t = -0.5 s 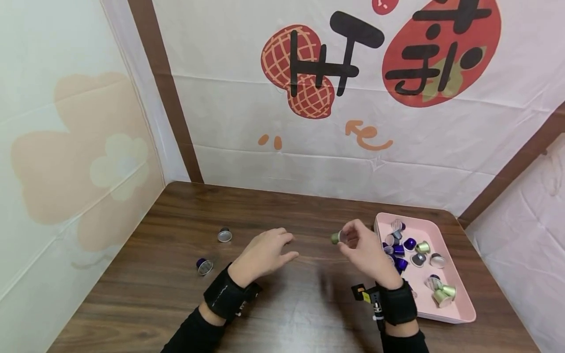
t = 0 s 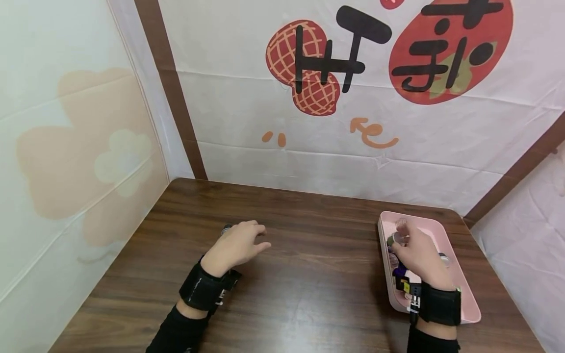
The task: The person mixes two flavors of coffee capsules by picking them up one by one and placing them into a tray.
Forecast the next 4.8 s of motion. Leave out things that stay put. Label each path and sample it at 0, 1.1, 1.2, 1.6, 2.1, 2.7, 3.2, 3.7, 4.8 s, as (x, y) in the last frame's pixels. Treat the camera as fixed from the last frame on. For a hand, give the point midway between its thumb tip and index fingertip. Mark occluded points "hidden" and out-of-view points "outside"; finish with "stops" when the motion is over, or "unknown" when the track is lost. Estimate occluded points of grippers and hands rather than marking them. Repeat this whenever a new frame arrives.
green coffee capsule: (394, 240) (423, 286) stops
dark blue coffee capsule: hidden (205, 271) (204, 271) (216, 265) (271, 246) (311, 242) (315, 243) (326, 241) (433, 253)
left hand: (257, 242) (204, 256) (201, 260) (205, 259) (262, 247) (304, 243) (309, 244) (297, 239) (224, 235)
right hand: (383, 237) (414, 248) (414, 248) (405, 246) (379, 238) (327, 238) (304, 244) (313, 243) (416, 254)

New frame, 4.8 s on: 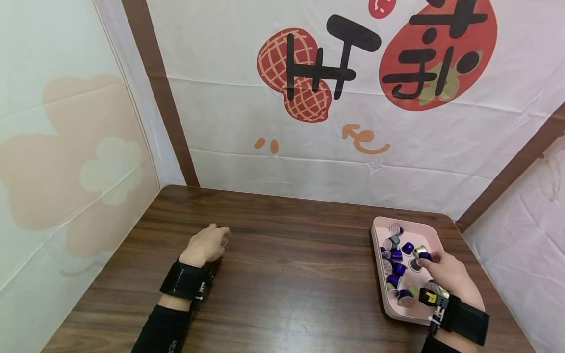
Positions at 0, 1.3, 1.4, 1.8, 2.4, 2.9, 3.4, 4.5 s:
dark blue coffee capsule: (425, 258) hidden hidden (426, 279) (426, 279) (426, 279) (426, 279) hidden
gray coffee capsule: hidden (251, 240) (255, 239) (277, 242) (299, 252) (303, 255) (360, 246) hidden
left hand: (216, 241) (244, 242) (248, 241) (269, 245) (287, 257) (286, 257) (266, 254) unknown
right hand: (409, 259) (377, 243) (368, 241) (327, 242) (291, 255) (296, 255) (347, 244) unknown

